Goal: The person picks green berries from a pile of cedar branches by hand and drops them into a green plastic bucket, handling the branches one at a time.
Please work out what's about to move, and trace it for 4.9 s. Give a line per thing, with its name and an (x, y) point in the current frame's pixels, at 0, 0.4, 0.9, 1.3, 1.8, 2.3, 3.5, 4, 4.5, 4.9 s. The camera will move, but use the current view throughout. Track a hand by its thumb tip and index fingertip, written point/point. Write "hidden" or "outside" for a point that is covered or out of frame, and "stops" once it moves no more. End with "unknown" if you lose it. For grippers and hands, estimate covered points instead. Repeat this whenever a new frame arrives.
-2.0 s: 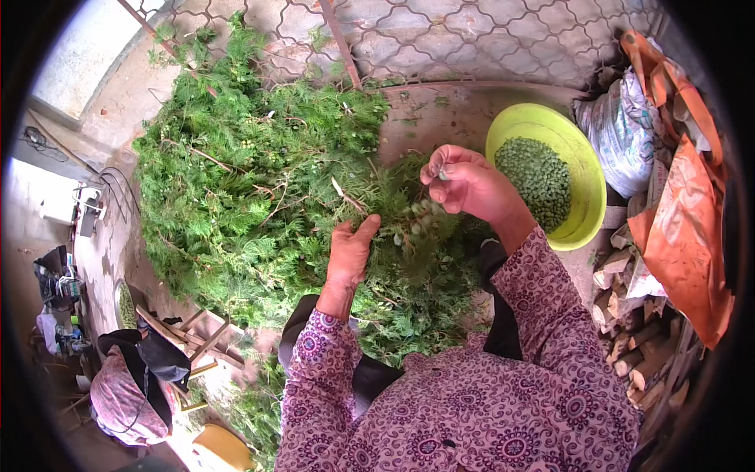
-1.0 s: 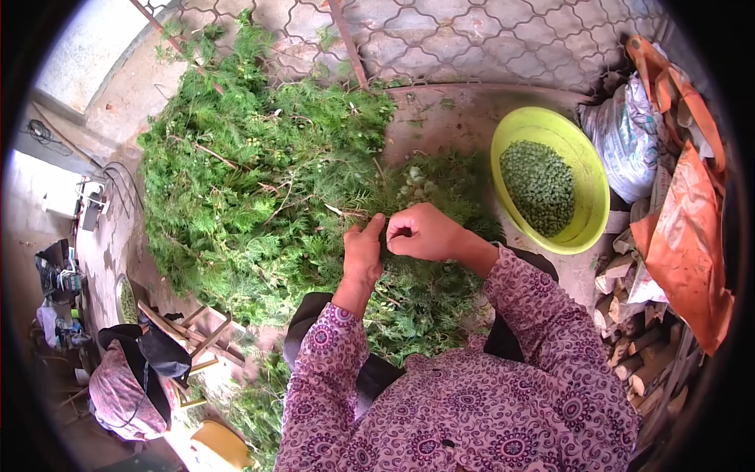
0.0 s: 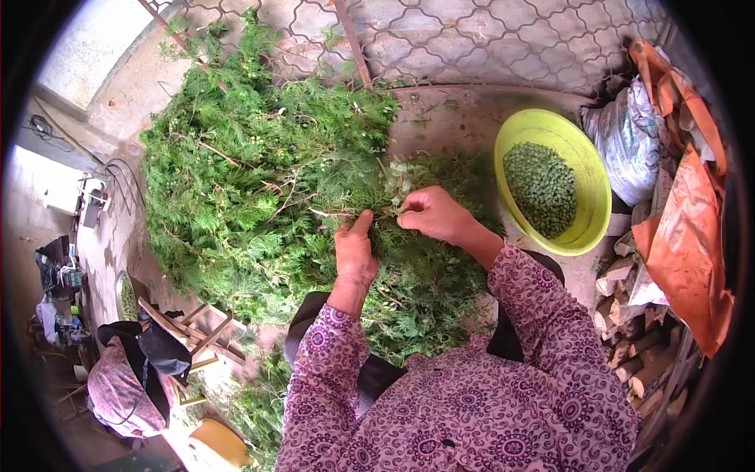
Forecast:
cedar branch with green berries: (387, 209) (378, 210) (390, 205) (390, 208) (391, 211) (388, 209) (376, 203) (364, 200) stops
left hand: (370, 210)/(368, 206) (351, 207)/(350, 209) (369, 204)/(366, 204) (376, 211)/(377, 208) (377, 218)/(382, 219) (375, 215)/(380, 219) (349, 204)/(338, 208) (335, 200)/(345, 194) stops
right hand: (402, 218)/(406, 217) (476, 164)/(477, 157) (417, 221)/(409, 208) (406, 217)/(413, 213) (396, 223)/(413, 220) (397, 226)/(407, 212) (465, 174)/(465, 152) (415, 237)/(407, 214) (395, 228)/(389, 202) (395, 228)/(392, 216)

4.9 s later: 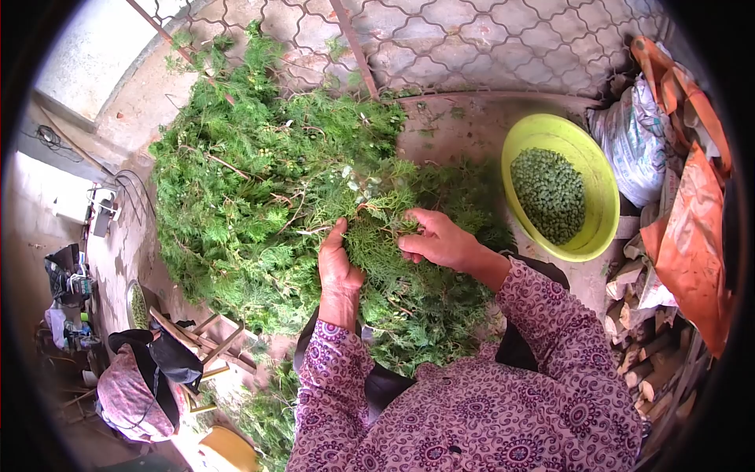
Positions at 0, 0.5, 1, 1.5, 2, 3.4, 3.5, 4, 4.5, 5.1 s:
cedar branch with green berries: (372, 218) (320, 214) (358, 218) (382, 214) (378, 209) (385, 218) (382, 220) (382, 223) (394, 234) (392, 234)
left hand: (342, 218)/(355, 211) (294, 224)/(304, 215) (324, 220)/(328, 216) (358, 214)/(357, 217) (357, 213)/(364, 216) (376, 225)/(380, 221) (376, 225)/(382, 221) (378, 228)/(377, 221) (398, 239)/(375, 234) (389, 243)/(384, 235)
right hand: (402, 242)/(400, 229) (417, 255)/(417, 265) (553, 140)/(576, 116) (426, 220)/(425, 205) (407, 234)/(406, 230) (399, 243)/(403, 237) (399, 242)/(401, 235) (408, 242)/(407, 238) (406, 246)/(415, 250) (416, 254)/(418, 263)

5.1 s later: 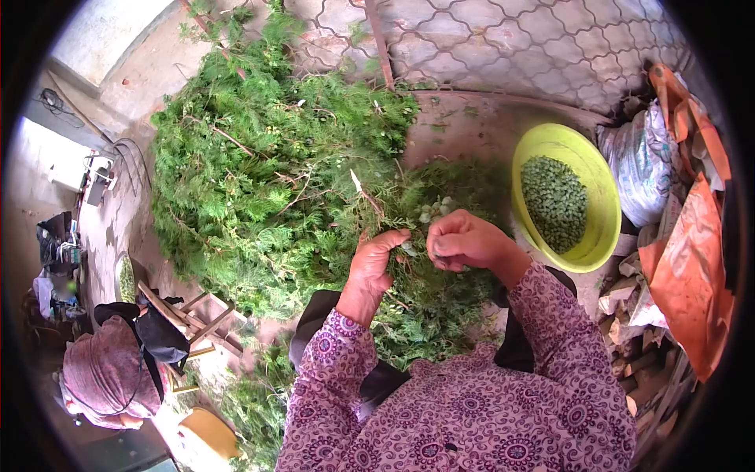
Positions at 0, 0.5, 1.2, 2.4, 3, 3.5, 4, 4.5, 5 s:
cedar branch with green berries: (407, 224) (408, 223) (412, 219) (414, 219) (414, 214) (412, 209) (428, 214) (443, 243) (442, 241)
left hand: (404, 233)/(397, 225) (409, 228)/(384, 220) (409, 225)/(399, 210) (397, 235)/(396, 233) (396, 234)/(394, 231) (391, 227)/(391, 223) (398, 221)/(379, 205) (434, 273)/(442, 230) (430, 267)/(437, 248)
right hand: (437, 247)/(436, 256) (421, 243)/(428, 232) (428, 231)/(429, 236) (546, 157)/(548, 148) (517, 167)/(516, 170) (469, 211)/(466, 168) (455, 231)/(444, 219) (464, 253)/(449, 241) (463, 249)/(451, 238)

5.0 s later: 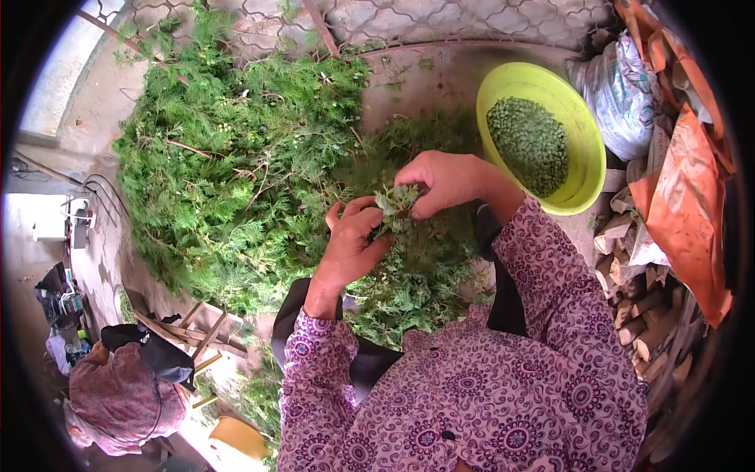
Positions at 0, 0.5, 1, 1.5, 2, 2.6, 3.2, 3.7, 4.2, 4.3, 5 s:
cedar branch with green berries: (398, 210) (363, 183) (336, 185) (344, 185) (358, 185) (325, 186) (368, 191) (360, 190) (380, 200) (373, 198) (352, 203)
left hand: (391, 240)/(393, 218) (357, 207)/(358, 193) (333, 193)/(333, 185) (341, 195)/(342, 186) (351, 202)/(352, 194) (329, 200)/(330, 191) (381, 215)/(374, 190) (381, 207)/(372, 189) (386, 215)/(386, 203) (382, 211)/(380, 196) (381, 209)/(369, 195)
right hand: (422, 216)/(407, 205) (399, 147)/(399, 129) (382, 215)/(378, 201) (376, 196)/(368, 189) (406, 207)/(415, 205) (404, 183)/(394, 187) (395, 168)/(381, 187) (397, 174)/(376, 184) (392, 185)/(375, 194) (390, 183)/(371, 194) (394, 190)/(384, 204)

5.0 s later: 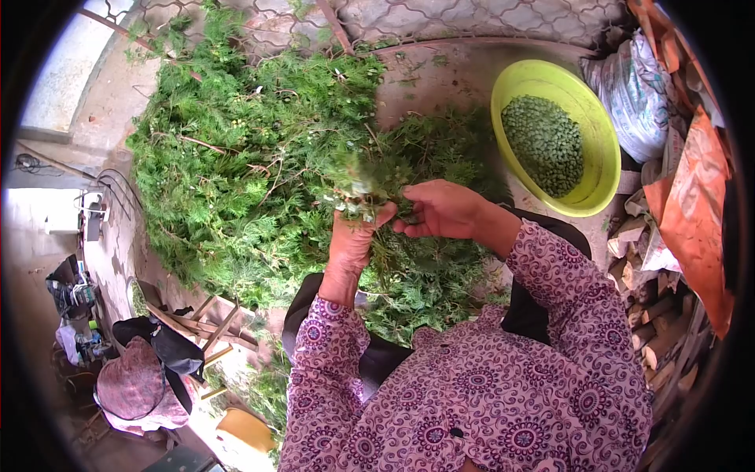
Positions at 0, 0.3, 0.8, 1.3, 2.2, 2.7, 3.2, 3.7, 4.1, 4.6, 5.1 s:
cedar branch with green berries: (363, 201) (378, 201) (372, 207) (361, 206) (392, 201) (366, 200) (381, 196) (360, 196) (377, 178) (389, 172) (383, 176)
left hand: (392, 208)/(381, 193) (392, 210)/(389, 194) (397, 216)/(389, 199) (398, 222)/(393, 197) (395, 219)/(397, 210) (381, 206)/(381, 212) (392, 214)/(395, 214) (371, 202)/(377, 195) (386, 198)/(387, 195) (389, 196)/(390, 189) (385, 200)/(386, 195)
right hand: (406, 189)/(396, 202) (404, 195)/(392, 203) (404, 211)/(396, 211) (425, 178)/(414, 178) (414, 209)/(421, 201) (436, 192)/(427, 200) (405, 215)/(411, 214) (453, 163)/(450, 160) (504, 124)/(509, 102) (405, 205)/(415, 186) (402, 193)/(400, 185)

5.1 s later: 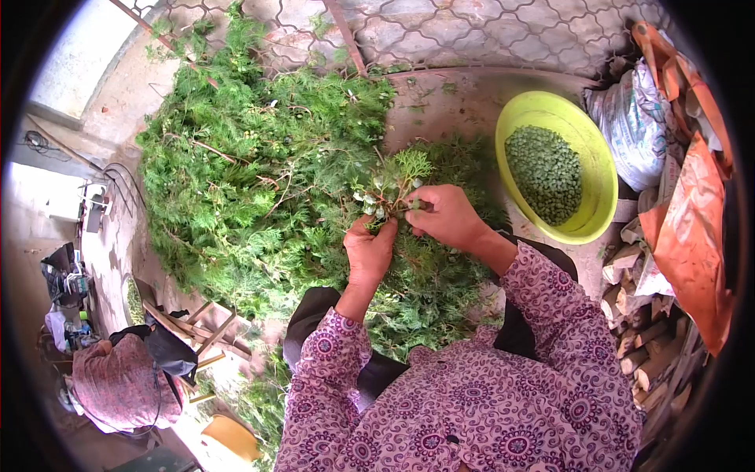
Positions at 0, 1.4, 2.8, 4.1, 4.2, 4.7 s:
cedar branch with green berries: (392, 198) (399, 205) (420, 209) (413, 218) (413, 218) (427, 196)
left hand: (393, 221)/(393, 216) (402, 228)/(402, 220) (419, 234)/(421, 222) (416, 240)/(419, 230) (417, 240)/(420, 228) (398, 217)/(391, 198)
right hand: (409, 215)/(408, 207) (412, 224)/(411, 224) (449, 184)/(455, 198) (434, 224)/(427, 211) (436, 222)/(432, 210) (439, 202)/(440, 200)

